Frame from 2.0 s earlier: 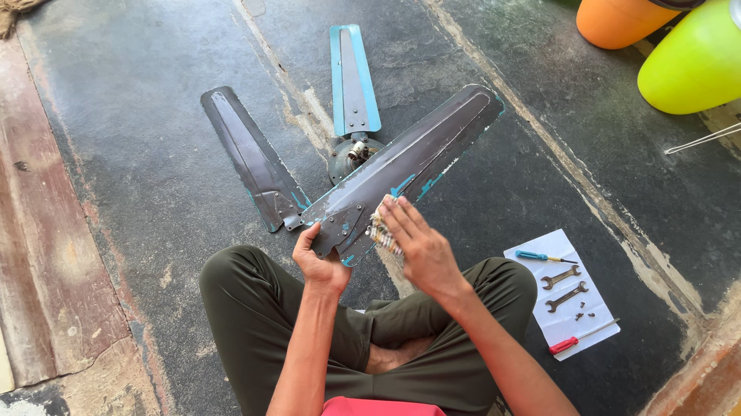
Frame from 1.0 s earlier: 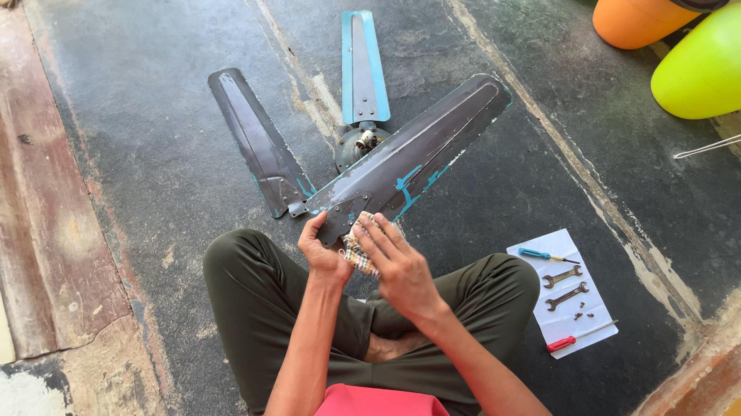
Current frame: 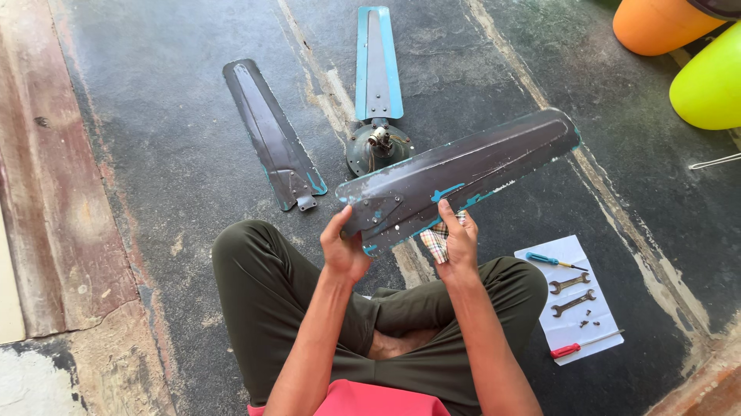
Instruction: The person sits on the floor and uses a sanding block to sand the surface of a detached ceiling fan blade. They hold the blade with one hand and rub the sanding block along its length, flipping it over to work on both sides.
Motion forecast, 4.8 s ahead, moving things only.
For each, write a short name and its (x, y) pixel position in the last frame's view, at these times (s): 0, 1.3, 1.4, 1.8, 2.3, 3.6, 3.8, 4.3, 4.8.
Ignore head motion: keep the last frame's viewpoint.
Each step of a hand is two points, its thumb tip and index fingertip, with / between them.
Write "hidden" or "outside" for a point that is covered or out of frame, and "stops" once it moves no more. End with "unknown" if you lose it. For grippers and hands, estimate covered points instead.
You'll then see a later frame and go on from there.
folded checkered cloth pad: (443, 237) (385, 215) (379, 214) (380, 217) (378, 213) (379, 209) (374, 216) (389, 208) (392, 214)
left hand: (346, 211)/(367, 201) (383, 216)/(386, 205) (387, 220)/(389, 208) (386, 225)/(386, 208) (384, 229)/(384, 216) (384, 228)/(382, 212) (383, 227)/(383, 212) (383, 224)/(387, 213) (382, 222)/(381, 207)
right hand: (443, 199)/(442, 203) (412, 236)/(388, 207) (400, 234)/(376, 203) (400, 236)/(372, 205) (399, 238)/(368, 206) (395, 234)/(376, 200) (392, 238)/(369, 209) (403, 231)/(386, 200) (406, 234)/(390, 205)

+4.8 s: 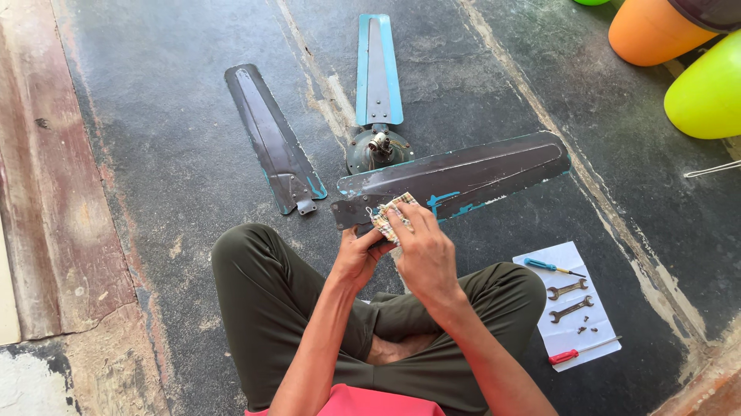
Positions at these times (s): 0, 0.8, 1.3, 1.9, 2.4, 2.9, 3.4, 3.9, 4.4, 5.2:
dark brown fan blade with blue paint patches: (454, 180) (459, 193) (458, 195) (451, 196) (450, 198) (450, 197) (443, 194) (440, 195) (436, 192) (434, 182)
folded checkered cloth pad: (394, 217) (380, 195) (361, 212) (361, 216) (361, 202) (376, 197) (382, 203) (392, 200) (399, 201) (399, 211)
right hand: (407, 237)/(392, 208) (396, 212)/(376, 186) (375, 231)/(358, 201) (373, 234)/(359, 204) (374, 225)/(362, 192) (387, 217)/(377, 183) (396, 233)/(387, 191) (402, 239)/(396, 193) (410, 225)/(404, 188) (416, 236)/(403, 199)

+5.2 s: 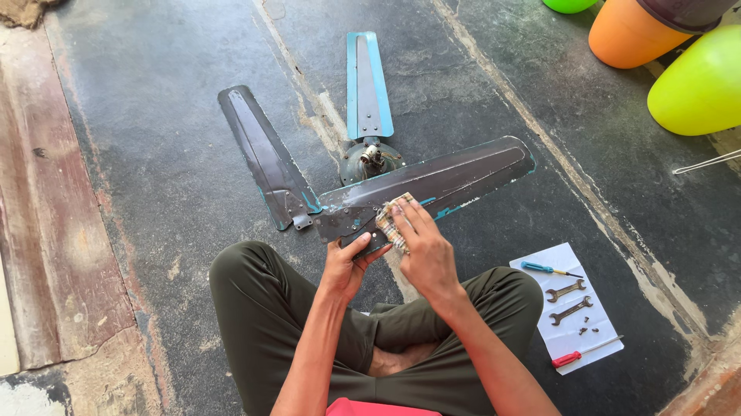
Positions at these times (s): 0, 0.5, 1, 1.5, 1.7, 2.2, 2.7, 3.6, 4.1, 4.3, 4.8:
folded checkered cloth pad: (394, 222) (391, 223) (385, 230) (382, 233) (392, 222) (400, 224) (393, 228) (379, 236) (381, 223) (380, 225) (390, 232)
right hand: (411, 246)/(396, 210) (410, 245)/(393, 211) (400, 249)/(386, 216) (401, 250)/(383, 220) (412, 245)/(395, 212) (415, 241)/(402, 209) (409, 250)/(395, 217) (400, 253)/(378, 223) (399, 242)/(380, 212) (398, 245)/(380, 214) (406, 249)/(388, 220)

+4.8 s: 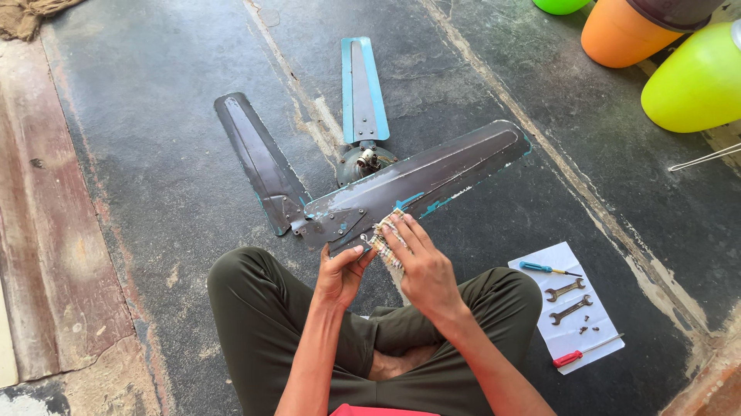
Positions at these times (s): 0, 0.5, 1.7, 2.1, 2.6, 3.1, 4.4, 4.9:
folded checkered cloth pad: (388, 237) (390, 231) (390, 229) (393, 227) (389, 235) (399, 228) (405, 226) (411, 218)
right hand: (403, 253)/(386, 225) (414, 254)/(390, 224) (412, 247)/(392, 217) (413, 249)/(395, 216) (409, 252)/(391, 221) (418, 248)/(400, 214) (426, 248)/(407, 212) (431, 240)/(413, 206)

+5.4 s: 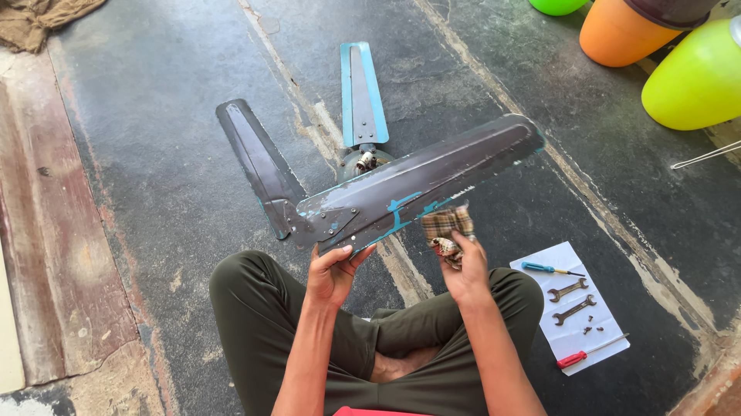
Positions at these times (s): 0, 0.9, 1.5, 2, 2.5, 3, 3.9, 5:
dark brown fan blade with blue paint patches: (419, 185) (429, 204) (417, 177) (414, 192) stops
folded checkered cloth pad: (447, 231) (428, 253) (453, 226) (413, 218) (400, 226) (404, 217) (386, 198) (381, 200)
left hand: (347, 248)/(345, 224) (377, 228)/(391, 222) (355, 199)/(380, 189) (379, 222)/(392, 218) (381, 225)/(393, 218) stops
right hand: (456, 231)/(455, 222) (434, 227)/(433, 231) (450, 221)/(454, 209) (429, 242)/(411, 206) (419, 241)/(396, 210) (425, 236)/(403, 204) (406, 218)/(386, 183) (407, 223)/(381, 190)

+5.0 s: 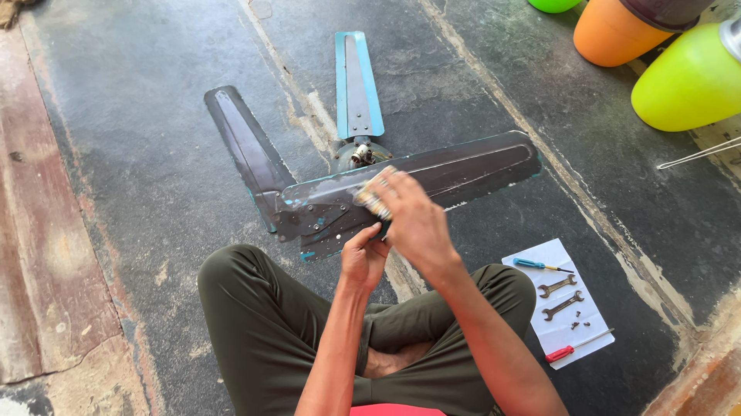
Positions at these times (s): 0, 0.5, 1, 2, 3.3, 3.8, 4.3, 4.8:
dark brown fan blade with blue paint patches: (410, 188) (406, 189) (402, 188) (391, 185) stops
folded checkered cloth pad: (375, 194) (393, 197) (400, 205) (389, 224) (392, 222) (394, 221) (404, 212) (414, 206)
left hand: (375, 225)/(384, 215) (372, 224)/(384, 217) (368, 221)/(378, 215) (360, 218)/(372, 212) (356, 218)/(367, 211) stops
right hand: (401, 218)/(375, 184) (411, 218)/(394, 184) (419, 233)/(401, 190) (405, 249)/(390, 211) (410, 245)/(393, 207) (415, 246)/(396, 207) (423, 237)/(406, 200) (432, 234)/(418, 191)

